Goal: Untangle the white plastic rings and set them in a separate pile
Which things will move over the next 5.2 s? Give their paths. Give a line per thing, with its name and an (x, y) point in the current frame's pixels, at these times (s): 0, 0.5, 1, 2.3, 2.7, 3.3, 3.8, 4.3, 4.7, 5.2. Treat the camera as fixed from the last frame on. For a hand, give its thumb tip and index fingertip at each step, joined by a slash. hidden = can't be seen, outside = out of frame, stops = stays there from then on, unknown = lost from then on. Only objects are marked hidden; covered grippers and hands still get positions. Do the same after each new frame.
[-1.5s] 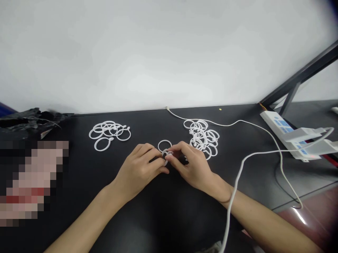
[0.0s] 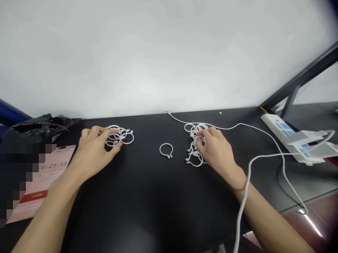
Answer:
white plastic ring: (111, 139) (107, 142) hidden (108, 146) stops
white plastic ring: hidden (201, 139) (180, 148) (167, 168) (136, 142) (99, 146) (95, 144) stops
white plastic ring: (166, 150) (166, 150) (166, 150) (166, 150) (166, 150) (166, 150) (166, 149) (164, 150) (159, 159) (164, 167)
left hand: (120, 140)/(117, 131) (111, 141)/(109, 126) (119, 140)/(120, 125) (172, 173)/(171, 159) (140, 144)/(138, 131) (106, 139)/(100, 131) (104, 136)/(98, 132) (140, 144)/(142, 137) (161, 165)/(164, 150) (169, 173)/(168, 157)
right hand: (200, 139)/(198, 135) (198, 135)/(197, 135) (185, 143)/(183, 141) (170, 169)/(171, 171) (170, 162)/(168, 152) (172, 159)/(167, 156) (169, 159)/(167, 159) (170, 157)/(167, 155) (171, 162)/(163, 162) (169, 162)/(169, 167)

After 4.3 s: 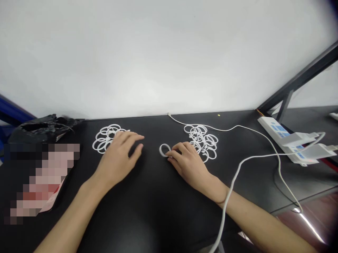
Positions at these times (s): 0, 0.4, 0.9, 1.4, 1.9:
white plastic ring: (165, 150) (160, 158) (165, 166) (137, 142) (112, 140)
left hand: (141, 144)/(144, 138) (161, 165)/(164, 150) (169, 172)/(169, 157) (141, 146)/(137, 136) (121, 140)/(115, 132)
right hand: (170, 157)/(168, 155) (171, 161)/(164, 161) (169, 161)/(169, 166) (171, 156)/(170, 146) (175, 152)/(173, 148)

